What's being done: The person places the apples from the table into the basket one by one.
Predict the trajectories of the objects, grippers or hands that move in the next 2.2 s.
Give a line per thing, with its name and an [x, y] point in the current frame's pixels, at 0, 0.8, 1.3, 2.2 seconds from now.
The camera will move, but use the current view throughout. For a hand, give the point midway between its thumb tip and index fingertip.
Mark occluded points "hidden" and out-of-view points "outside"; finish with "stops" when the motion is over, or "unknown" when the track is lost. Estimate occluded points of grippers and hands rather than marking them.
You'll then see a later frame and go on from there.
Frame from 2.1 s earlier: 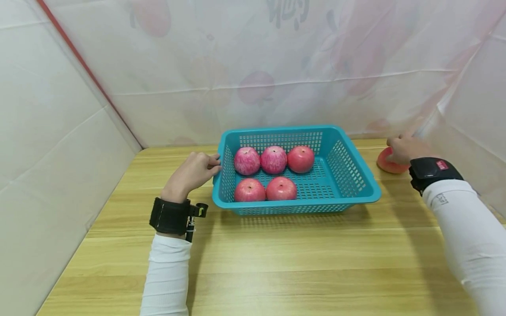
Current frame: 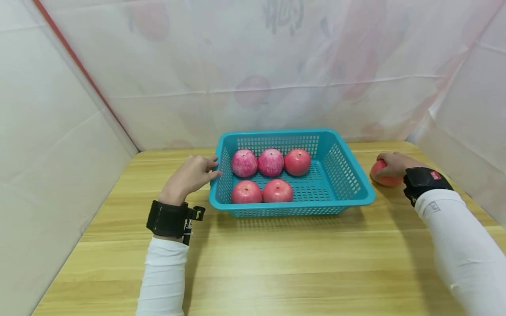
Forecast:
red apple: [386, 173] [386, 162] [382, 154] [377, 145]
right hand: [383, 168] [385, 157] [380, 150] [373, 141]

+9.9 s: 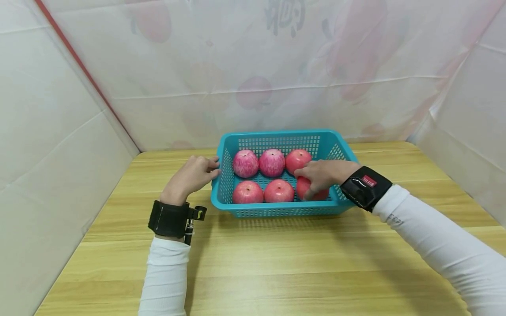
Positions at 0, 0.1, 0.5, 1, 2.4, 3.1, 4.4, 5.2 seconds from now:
right hand: [303, 189] [303, 190] [308, 194] [309, 194] [314, 180] [328, 168] [360, 161] [360, 163]

